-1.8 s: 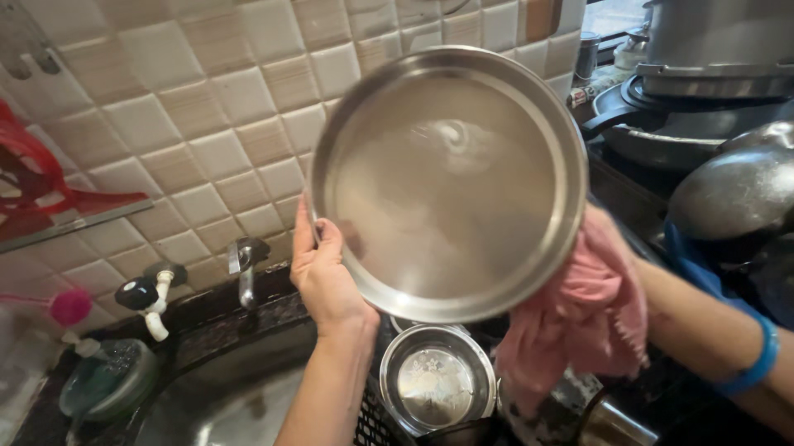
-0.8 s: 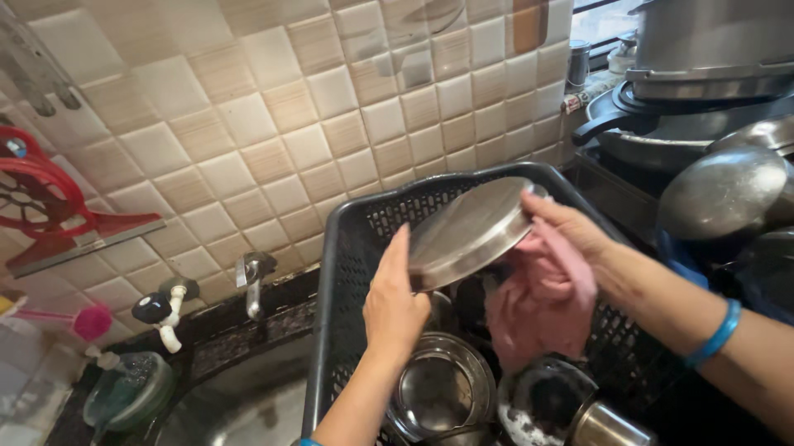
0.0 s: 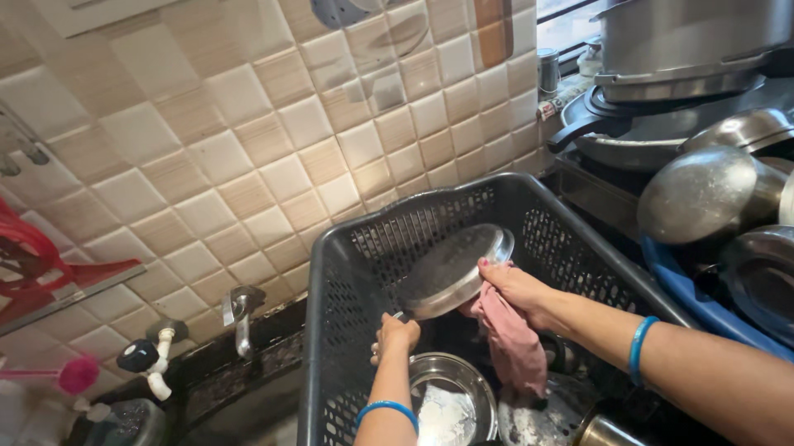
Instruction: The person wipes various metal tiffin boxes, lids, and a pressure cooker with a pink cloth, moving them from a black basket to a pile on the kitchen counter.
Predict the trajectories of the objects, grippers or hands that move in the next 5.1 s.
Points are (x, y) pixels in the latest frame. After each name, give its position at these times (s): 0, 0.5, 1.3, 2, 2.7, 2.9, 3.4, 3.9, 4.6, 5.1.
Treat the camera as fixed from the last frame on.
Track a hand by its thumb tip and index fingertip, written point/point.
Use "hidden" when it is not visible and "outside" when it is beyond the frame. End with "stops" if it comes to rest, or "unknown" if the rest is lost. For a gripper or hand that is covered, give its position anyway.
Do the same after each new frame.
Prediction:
round steel tiffin lid: (454, 271) (449, 281) (443, 288) (456, 313) (410, 368) stops
pink cloth: (510, 337) (521, 341) (527, 339) (555, 333) (452, 274) (416, 369) (489, 290) (444, 280) (444, 339) (459, 339)
clear plastic lid with tab: hidden hidden hidden (366, 328) (413, 297) (427, 283) (434, 300) (403, 284) (410, 279) (435, 275)
left hand: (412, 323)/(385, 316) (412, 335)/(385, 328) (399, 328)/(393, 335) (377, 283)/(362, 291) (356, 283)/(390, 265) (382, 276)/(433, 268) (373, 282)/(422, 260) (342, 277)/(396, 253) (342, 274)/(395, 248) (376, 285)/(439, 287)
right hand: (478, 258)/(477, 299) (479, 271)/(482, 301) (486, 273)/(492, 312) (497, 283)/(524, 281) (463, 295)/(462, 255) (437, 391)/(403, 379) (477, 256)/(466, 230) (460, 303)/(440, 264) (447, 399)/(415, 388) (462, 333)/(451, 299)

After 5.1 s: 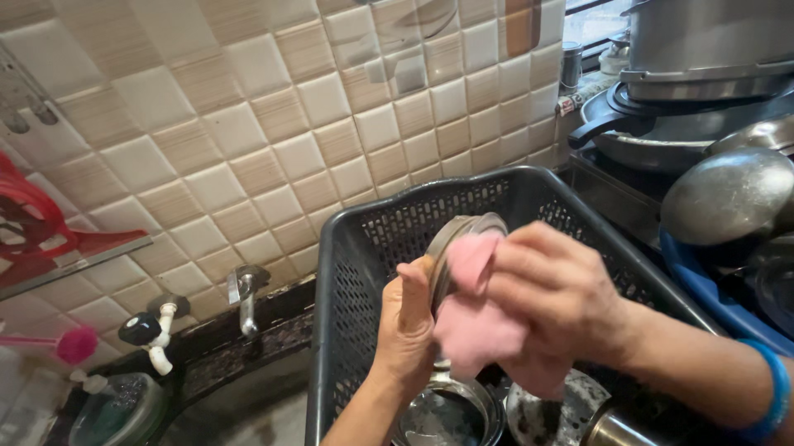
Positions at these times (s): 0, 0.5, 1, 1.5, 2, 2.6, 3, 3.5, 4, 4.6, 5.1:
pink cloth: (486, 322) (519, 330) (489, 319) (513, 302) (533, 322) (488, 345) (530, 294) (506, 319) (525, 268) (536, 306) (515, 321)
clear plastic lid with tab: (462, 258) (414, 255) (433, 270) (456, 289) (446, 277) (451, 306) (455, 286) (445, 294) (427, 268) (451, 271) (451, 324)
left hand: (403, 264)/(462, 271) (337, 261)/(402, 227) (375, 259)/(435, 280) (434, 275)/(458, 295) (325, 261)/(397, 284) (475, 301)/(451, 279) (469, 317)/(440, 291) (464, 316)/(445, 287) (414, 279)/(395, 256) (422, 257)/(388, 217) (415, 250)/(450, 236)
right hand: (488, 316)/(480, 281) (484, 284)/(481, 279) (479, 323)/(480, 281) (512, 295)/(500, 259) (498, 284)/(487, 253) (478, 330)/(458, 300) (495, 287)/(486, 235) (484, 305)/(476, 271) (503, 247)/(506, 211) (503, 246)/(516, 239) (490, 283)/(508, 272)

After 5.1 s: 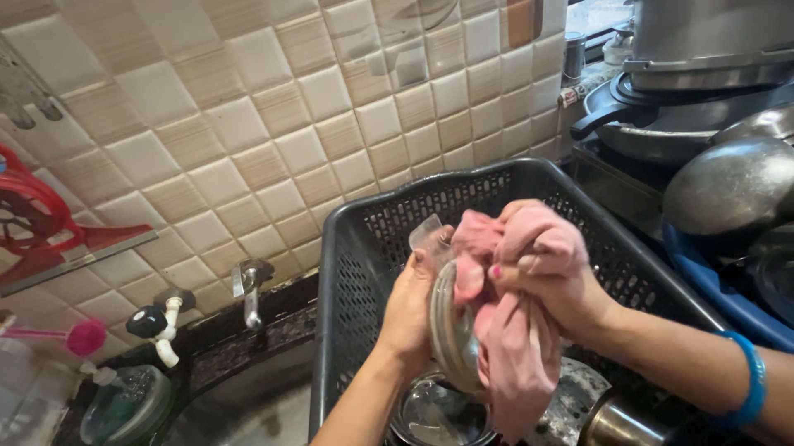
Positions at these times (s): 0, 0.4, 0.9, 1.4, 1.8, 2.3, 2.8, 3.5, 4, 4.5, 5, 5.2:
pink cloth: (517, 316) (484, 324) (505, 327) (509, 300) (515, 310) (521, 300) (552, 323) (470, 346) (477, 342) (456, 331) (459, 318) (462, 352)
clear plastic lid with tab: (454, 320) (456, 336) (478, 345) (454, 311) (460, 311) (465, 302) (461, 285) (423, 263) (444, 251) (447, 291) (451, 290) (457, 295)
left hand: (418, 247)/(453, 233) (429, 257)/(449, 228) (451, 267)/(466, 249) (429, 279)/(411, 248) (439, 291)/(430, 254) (440, 295)/(432, 261) (415, 292)/(394, 260) (375, 255)/(347, 249) (416, 258)/(394, 244) (389, 247)/(385, 249) (401, 246)/(392, 245) (407, 250)/(398, 246)
right hand: (493, 278)/(510, 267) (476, 301)/(458, 250) (479, 293)/(456, 248) (488, 285)/(477, 243) (494, 280)/(478, 249) (488, 279)/(481, 242) (513, 296)/(492, 267) (465, 294)/(452, 286) (494, 264)/(471, 258) (466, 351)/(447, 325) (477, 329)/(471, 299) (485, 364)/(467, 344)

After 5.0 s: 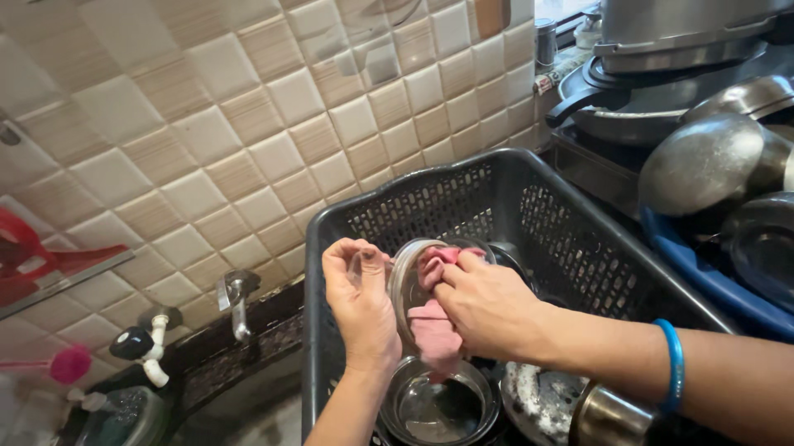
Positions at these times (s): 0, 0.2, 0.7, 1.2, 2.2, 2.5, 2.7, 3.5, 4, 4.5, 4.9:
pink cloth: (438, 316) (443, 350) (432, 324) (426, 339) (440, 356) (478, 344) (460, 328) (471, 341) (465, 382) (470, 371) (510, 378)
clear plastic lid with tab: (426, 290) (431, 294) (412, 289) (409, 290) (389, 277) (386, 284) (388, 315) (437, 259) (399, 269) (401, 301) (396, 315)
left hand: (370, 249)/(362, 248) (375, 253)/(368, 249) (373, 259)/(360, 252) (356, 256)/(351, 253) (393, 268)/(377, 265) (443, 297)/(412, 279) (467, 327)/(440, 291) (421, 273)/(409, 257) (392, 280)/(381, 276) (436, 318)/(406, 306) outside/(455, 410)
right hand: (457, 325)/(449, 295) (467, 360)/(447, 341) (466, 356)/(440, 303) (427, 335)/(398, 291) (429, 346)/(408, 331) (467, 297)/(452, 237) (447, 331)/(430, 248) (483, 323)/(443, 255) (494, 362)/(480, 339) (481, 357)/(430, 323) (546, 386)/(539, 361)

